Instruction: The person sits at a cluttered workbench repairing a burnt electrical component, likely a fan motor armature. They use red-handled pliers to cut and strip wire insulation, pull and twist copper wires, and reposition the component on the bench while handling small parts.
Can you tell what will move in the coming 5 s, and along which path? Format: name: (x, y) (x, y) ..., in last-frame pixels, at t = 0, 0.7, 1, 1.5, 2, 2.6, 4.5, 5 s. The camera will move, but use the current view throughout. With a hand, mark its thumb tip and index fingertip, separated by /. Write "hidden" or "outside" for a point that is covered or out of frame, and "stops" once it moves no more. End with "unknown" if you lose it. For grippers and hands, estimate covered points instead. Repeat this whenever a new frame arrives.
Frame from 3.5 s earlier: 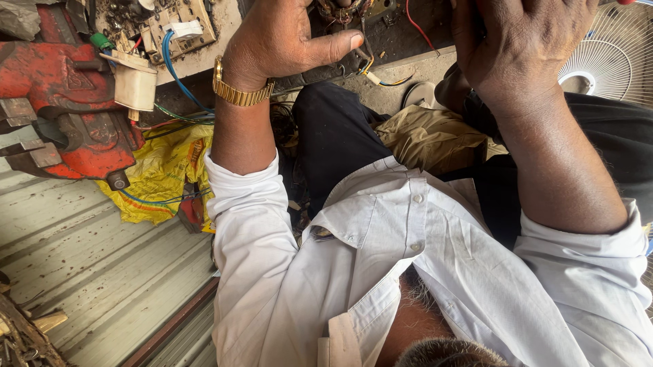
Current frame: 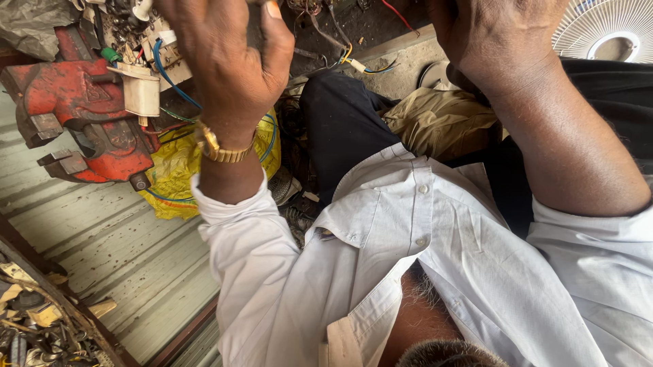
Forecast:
left hand: (270, 15)/outside (334, 31)/outside (335, 33)/outside (340, 67)/outside (328, 74)/outside (284, 60)/outside (296, 18)/outside (280, 24)/outside

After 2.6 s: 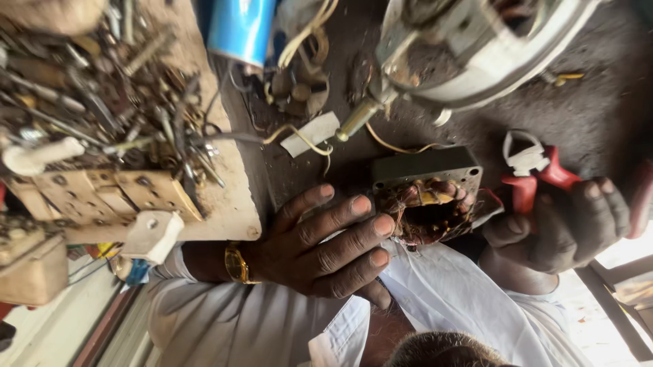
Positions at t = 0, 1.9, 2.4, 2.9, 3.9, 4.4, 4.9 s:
cream wire with dark sleeving: (260, 139) (260, 139) (260, 139) (260, 139) (260, 139) (286, 165) (318, 199)
left hand: (372, 304)/(377, 253) (367, 240)/(370, 259) (360, 260)/(361, 281) (364, 227)/(358, 239) (173, 173)/(148, 185) unknown
right hand: (525, 223)/(549, 196) (538, 205)/(547, 156) (500, 263)/(515, 204) (510, 238)/(527, 204) (482, 200)/(508, 192) (487, 202)/(510, 194) (480, 232)/(517, 233)

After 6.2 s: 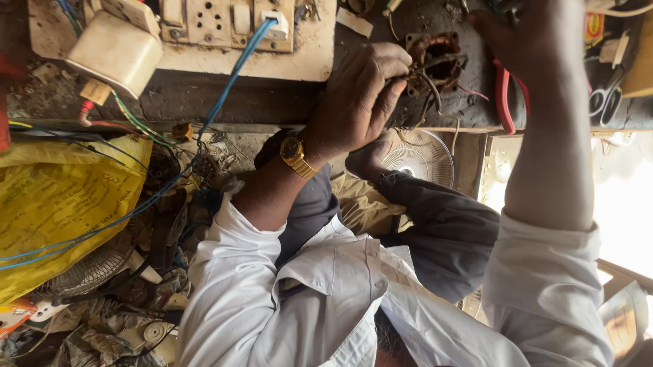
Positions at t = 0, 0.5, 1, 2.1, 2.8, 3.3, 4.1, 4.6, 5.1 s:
cream wire with dark sleeving: (431, 88) (429, 85) (432, 97) (430, 92) (453, 123) (443, 143) (460, 144) (444, 141) (438, 145)
left hand: (401, 83)/(400, 71) (405, 86)/(401, 72) (401, 82)/(397, 74) (406, 87)/(404, 73) (428, 128)/(438, 114) (424, 126)/(441, 113) (426, 134)/(447, 114) (424, 122)/(444, 108) (425, 135)/(439, 119)

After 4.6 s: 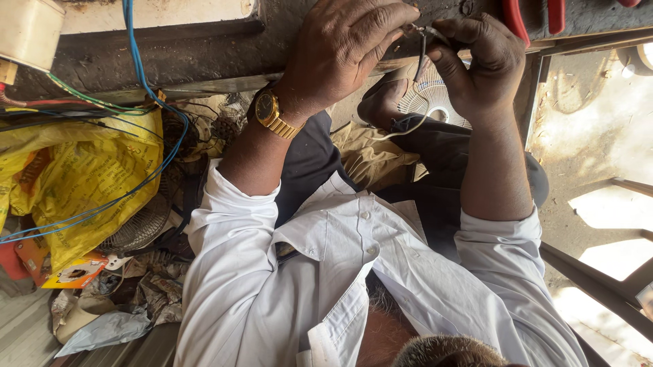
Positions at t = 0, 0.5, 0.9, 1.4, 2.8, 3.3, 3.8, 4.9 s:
red-handled cutting pliers: (529, 14) (529, 14) (529, 14) (529, 14) (518, 24) (533, 11) (467, 113) (458, 89)
cream wire with dark sleeving: (421, 59) (415, 65) (415, 70) (415, 77) (388, 70) (392, 68) (402, 81) (405, 76)
left hand: (397, 38)/(413, 12) (402, 56)/(413, 29) (400, 56)/(411, 36) (406, 63)/(406, 43) (377, 67)/(376, 53) (373, 70)/(382, 45) (386, 72)/(391, 52) (387, 68)/(394, 42)
right hand: (429, 49)/(443, 28) (420, 49)/(431, 30) (422, 50)/(428, 37) (426, 60)/(432, 48) (500, 23)/outside (524, 58)/(555, 10) (494, 157)/(479, 109) (463, 126)/(466, 92)

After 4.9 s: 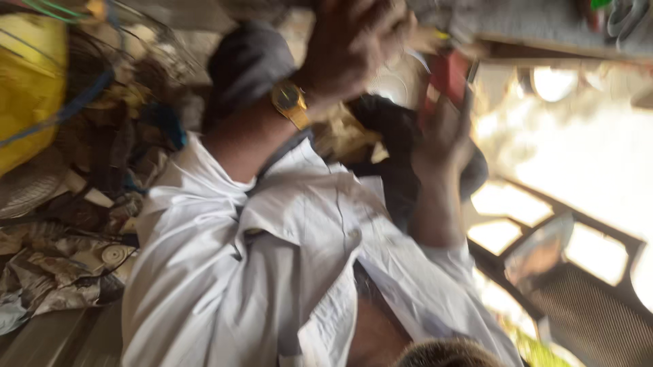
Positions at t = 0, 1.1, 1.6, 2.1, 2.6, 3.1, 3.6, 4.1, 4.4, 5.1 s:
red-handled cutting pliers: (449, 73) (469, 85) (460, 108) (439, 77) (430, 60) (430, 58) (459, 60) (493, 54) (468, 54) (443, 61)
cream wire with dark sleeving: (414, 49) (416, 24) (416, 32) (414, 34) (413, 41) (410, 29) (415, 22) (418, 19) (422, 16) (412, 34)
left hand: (398, 38)/(412, 12) (392, 46)/(402, 25) (396, 44)/(404, 24) (396, 47)/(406, 26) (401, 40)/(409, 18) (398, 43)/(404, 24) (396, 44)/(405, 23) (396, 46)/(404, 23) (397, 40)/(404, 22) (397, 34)/(396, 23)
right hand: (446, 109)/(454, 78) (434, 121)/(485, 93) (427, 110)/(464, 84) (426, 104)/(452, 68) (419, 92)/(454, 61) (428, 95)/(457, 63) (443, 99)/(487, 62) (449, 81)/(492, 53) (446, 98)/(490, 59) (423, 101)/(458, 73)

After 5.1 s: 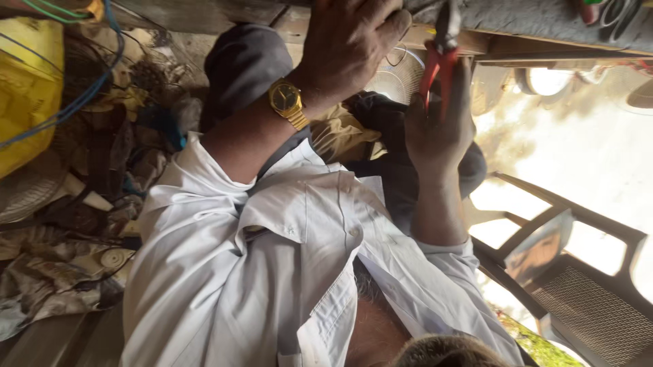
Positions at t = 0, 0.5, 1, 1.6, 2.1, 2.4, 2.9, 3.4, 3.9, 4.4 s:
red-handled cutting pliers: (442, 57) (466, 78) (436, 55) (445, 80) (440, 116) (421, 106) (411, 58) (454, 75) (427, 53) (505, 139)
cream wire with dark sleeving: (410, 31) (415, 36) (414, 24) (404, 31) (405, 68) (368, 64) (406, 45) (413, 28) (410, 22) (421, 40)
left hand: (396, 31)/(395, 19) (396, 33)/(398, 18) (403, 28)/(403, 17) (384, 41)/(397, 11) (391, 54)/(389, 48) (367, 37)/(375, 36) (378, 36)/(381, 33) (393, 32)/(395, 29) (396, 33)/(405, 37) (405, 65)/(405, 47)
right hand: (422, 98)/(457, 69) (418, 105)/(459, 69) (435, 90)/(467, 47) (419, 109)/(461, 83) (411, 134)/(452, 119) (397, 125)/(446, 108) (404, 99)/(440, 60) (434, 92)/(465, 62) (426, 83)/(453, 49) (460, 144)/(530, 139)

